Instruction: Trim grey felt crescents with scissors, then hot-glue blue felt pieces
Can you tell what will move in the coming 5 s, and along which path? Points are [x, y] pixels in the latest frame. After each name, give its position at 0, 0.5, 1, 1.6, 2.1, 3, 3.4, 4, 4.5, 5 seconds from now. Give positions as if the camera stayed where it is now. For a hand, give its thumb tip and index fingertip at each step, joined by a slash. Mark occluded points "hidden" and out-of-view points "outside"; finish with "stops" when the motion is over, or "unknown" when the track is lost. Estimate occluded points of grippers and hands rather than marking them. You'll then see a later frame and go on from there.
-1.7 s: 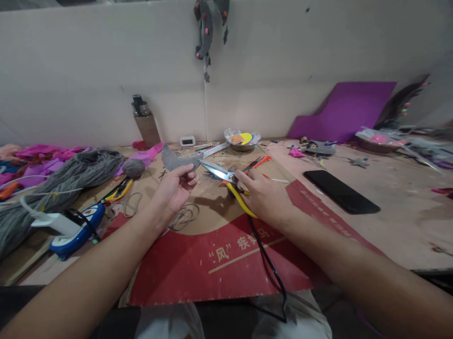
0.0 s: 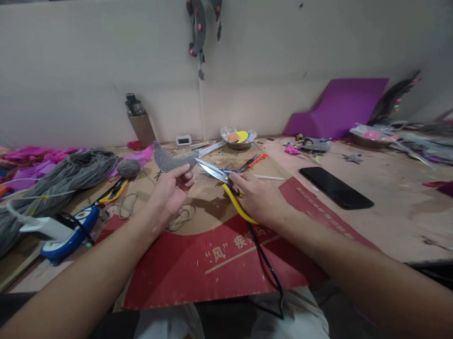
grey felt crescent: [168, 164] [170, 163] [169, 162] [170, 161] [170, 161] [174, 160] [174, 158] [174, 159] [175, 157] [179, 157]
left hand: [190, 167]/[184, 170] [190, 167]/[184, 169] [192, 167]/[186, 169] [191, 167]/[183, 170] [190, 167]/[184, 170] [189, 169]/[176, 170] stops

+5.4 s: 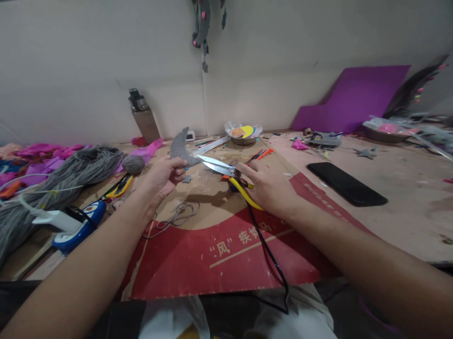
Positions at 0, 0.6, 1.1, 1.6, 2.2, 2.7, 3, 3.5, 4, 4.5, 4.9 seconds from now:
grey felt crescent: [180, 152] [187, 152] [189, 152] [191, 153] [183, 151] [181, 152] [186, 153] [185, 151] [190, 150] stops
scissors with yellow and red handles: [236, 176] [236, 176] [235, 177] [234, 178] [253, 160] [270, 171] [276, 179] [229, 173] [231, 173] [233, 173] [235, 173]
left hand: [188, 165]/[174, 163] [196, 169]/[186, 166] [196, 170]/[190, 166] [195, 170]/[188, 167] [194, 165]/[185, 162] [195, 163]/[189, 161] [196, 163]/[192, 162] [198, 168]/[191, 163] [205, 170]/[198, 165] stops
right hand: [236, 181]/[236, 169] [237, 183]/[235, 170] [236, 184]/[234, 172] [240, 183]/[234, 173] [253, 169]/[248, 157] [266, 177]/[266, 172] [275, 187]/[274, 180] [231, 179]/[227, 164] [234, 180]/[231, 164] stops

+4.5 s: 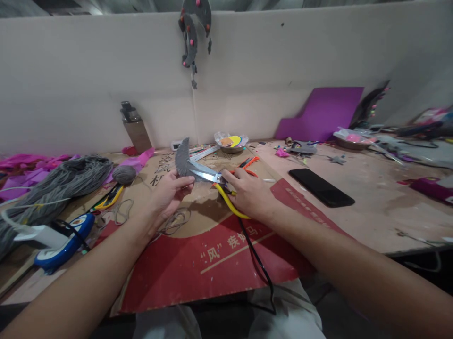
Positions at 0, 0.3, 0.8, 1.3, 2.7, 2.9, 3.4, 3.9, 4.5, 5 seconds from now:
grey felt crescent: [183, 162] [184, 162] [175, 164] [178, 179] [199, 186] [202, 179] [199, 171] [197, 165] [194, 162] [189, 163]
scissors with yellow and red handles: [222, 182] [224, 181] [248, 175] [271, 202] [281, 203] stops
left hand: [198, 179]/[188, 174] [198, 180]/[190, 175] [189, 178]/[180, 175] [186, 170]/[186, 166] [205, 183]/[203, 181] [205, 179]/[204, 183] [198, 175]/[192, 180] [196, 173]/[190, 174] [193, 171]/[187, 174] [196, 171]/[193, 168]
right hand: [225, 188]/[222, 175] [225, 188]/[223, 175] [250, 182]/[246, 175] [271, 190]/[261, 185] [213, 178]/[217, 185] [216, 174]/[221, 180] [222, 163]/[223, 176] [222, 168]/[221, 179] [221, 168]/[217, 180] [203, 190]/[204, 201]

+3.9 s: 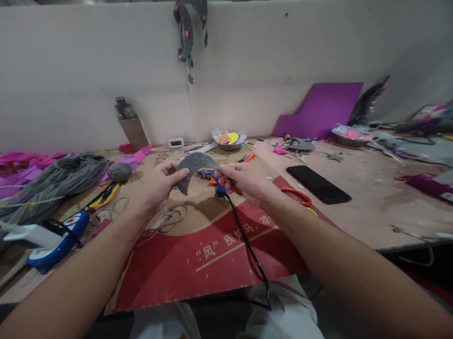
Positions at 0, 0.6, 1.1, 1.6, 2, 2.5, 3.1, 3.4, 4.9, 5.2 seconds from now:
grey felt crescent: [193, 163] [189, 160] [184, 160] [186, 166] [195, 170] [185, 178] [186, 180] [186, 179] [188, 182] [186, 177]
left hand: [191, 170]/[186, 172] [188, 168]/[182, 172] [191, 169]/[188, 166] [191, 170]/[190, 167] [188, 165]/[188, 166] [200, 177]/[195, 179] [203, 182]/[198, 186] [204, 180]/[196, 185] [206, 184]/[199, 188] [200, 176]/[196, 178]
right hand: [217, 165]/[216, 176] [217, 165]/[213, 177] [198, 188]/[199, 199] [198, 193]/[202, 187] [209, 175]/[215, 190] [206, 176]/[213, 180] [207, 176]/[216, 185] [218, 166]/[217, 184] [211, 167]/[220, 181] [226, 152]/[217, 175]

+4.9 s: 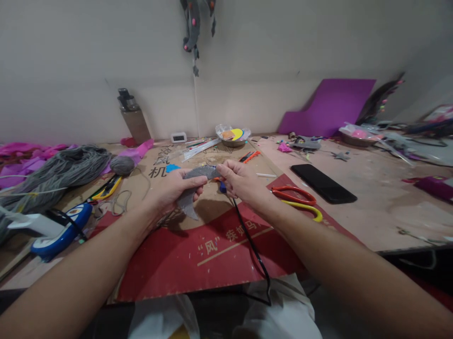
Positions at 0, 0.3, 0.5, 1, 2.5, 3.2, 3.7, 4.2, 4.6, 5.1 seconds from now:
grey felt crescent: [191, 176] [188, 171] [189, 170] [208, 185] [202, 190] [189, 176] [188, 170] [191, 176] [194, 179] [191, 181]
scissors with yellow and red handles: [285, 197] [285, 197] [285, 197] [285, 197] [285, 197] [272, 198] [254, 151] [214, 170] [214, 172] [212, 174]
left hand: [209, 178]/[202, 183] [203, 171]/[199, 173] [200, 170]/[200, 166] [212, 192]/[210, 190] [205, 177]/[201, 181] [189, 166]/[189, 166] [183, 160]/[182, 159] [182, 164]/[181, 166] stops
right hand: [215, 161]/[223, 176] [231, 147]/[220, 171] [226, 150]/[216, 177] [214, 172]/[223, 185] [227, 161]/[224, 169] [285, 202]/[275, 191] [264, 170]/[248, 141] [218, 178]/[216, 164] [217, 180]/[214, 165] [219, 179]/[216, 169]

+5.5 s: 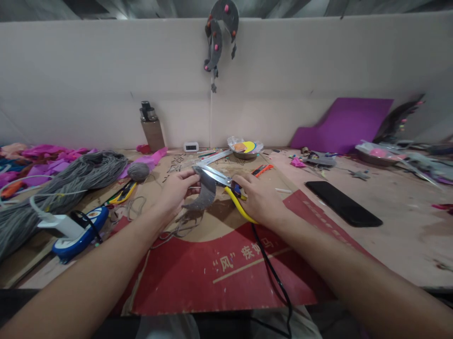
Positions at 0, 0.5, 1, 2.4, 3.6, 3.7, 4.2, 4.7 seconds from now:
grey felt crescent: [207, 191] [210, 192] [208, 190] [210, 194] [202, 187] stops
left hand: [204, 176]/[205, 175] [204, 176]/[203, 173] [203, 176]/[202, 172] [209, 179]/[208, 179] [201, 180]/[205, 174] [201, 181]/[207, 174] [199, 182]/[203, 181] [194, 181]/[199, 184]
right hand: [233, 191]/[230, 179] [233, 190]/[233, 181] [234, 189]/[233, 181] [234, 192]/[232, 183] [234, 194]/[231, 183] [234, 194]/[231, 184] [235, 196]/[231, 189] [234, 196]/[229, 188]

